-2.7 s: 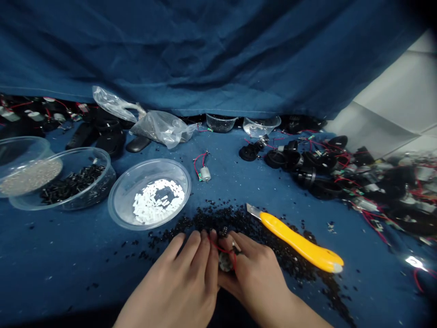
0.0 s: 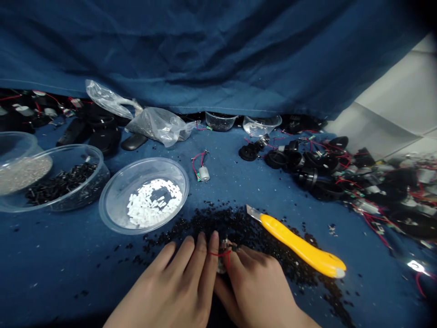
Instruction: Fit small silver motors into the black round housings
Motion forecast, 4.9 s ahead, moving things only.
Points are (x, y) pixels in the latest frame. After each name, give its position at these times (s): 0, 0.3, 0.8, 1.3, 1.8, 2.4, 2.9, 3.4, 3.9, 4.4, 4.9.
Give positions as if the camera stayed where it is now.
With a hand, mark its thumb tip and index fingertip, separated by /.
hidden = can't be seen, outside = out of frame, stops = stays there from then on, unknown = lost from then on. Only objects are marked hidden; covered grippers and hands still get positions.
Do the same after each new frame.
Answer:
left hand: (209, 275)/(215, 251) (199, 266)/(215, 240) (191, 265)/(214, 229) (190, 264)/(213, 226) (201, 253)/(216, 223) (211, 259)/(219, 230) (210, 254)/(221, 222) (210, 255)/(223, 222) (224, 254)/(229, 218) (220, 249)/(229, 218) (220, 248)/(229, 216)
right hand: (214, 261)/(219, 267) (213, 260)/(220, 267) (214, 251)/(217, 257) (216, 253)/(218, 257) (220, 266)/(216, 264) (228, 260)/(215, 262) (227, 253)/(221, 260) (224, 249)/(225, 261) (222, 250)/(229, 272) (222, 252)/(227, 269) (228, 253)/(227, 268)

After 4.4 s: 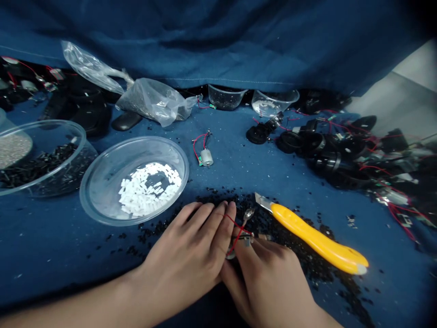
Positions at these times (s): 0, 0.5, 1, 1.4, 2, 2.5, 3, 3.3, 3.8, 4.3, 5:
small silver motor with red wires: (231, 252) (232, 249) (229, 246) (231, 250) (235, 245) (259, 236) (260, 257) (248, 251) (239, 250) (250, 266) (247, 272)
left hand: (224, 242)/(236, 207) (224, 241)/(235, 206) (218, 239)/(233, 203) (220, 241)/(232, 204) (223, 243)/(233, 208) (235, 259)/(245, 238) (236, 271)/(243, 278) (227, 251)/(234, 258) (223, 253)/(245, 251) (251, 302)/(255, 254) outside/(252, 262)
right hand: (227, 248)/(232, 264) (234, 247)/(232, 262) (228, 249)/(225, 251) (226, 249)/(225, 247) (229, 249)/(229, 254) (269, 228)/(265, 260) (268, 265)/(257, 269) (245, 253)/(247, 270) (237, 253)/(232, 249) (252, 275)/(248, 242) (242, 274)/(230, 253)

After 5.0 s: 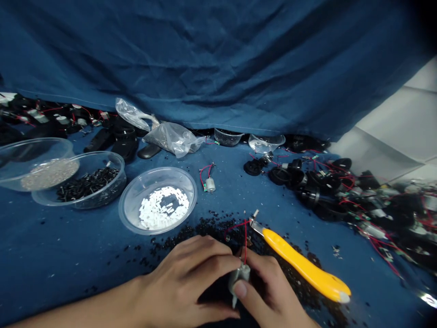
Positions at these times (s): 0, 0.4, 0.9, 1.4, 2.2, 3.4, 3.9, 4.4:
small silver motor with red wires: (240, 279) (240, 267) (234, 260) (232, 264) (229, 258) (236, 267) (234, 269) (279, 283)
left hand: (244, 320)/(243, 267) (233, 281)/(243, 262) (223, 270)/(235, 246) (229, 277)/(235, 237) (224, 256)/(234, 225) (223, 266)/(233, 220) (219, 261)/(232, 222) (226, 316)/(261, 308)
right hand: (236, 282)/(228, 268) (233, 272)/(236, 282) (233, 263)/(233, 268) (234, 265)/(231, 247) (231, 264)/(234, 247) (231, 268)/(230, 260) (229, 265)/(229, 267) (292, 266)/(288, 304)

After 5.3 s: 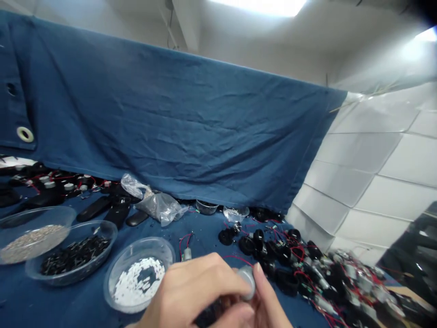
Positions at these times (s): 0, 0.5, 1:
small silver motor with red wires: (244, 283) (246, 311) (193, 231)
left hand: (235, 295)/(248, 295) outside/(262, 292) (206, 231)/(207, 249)

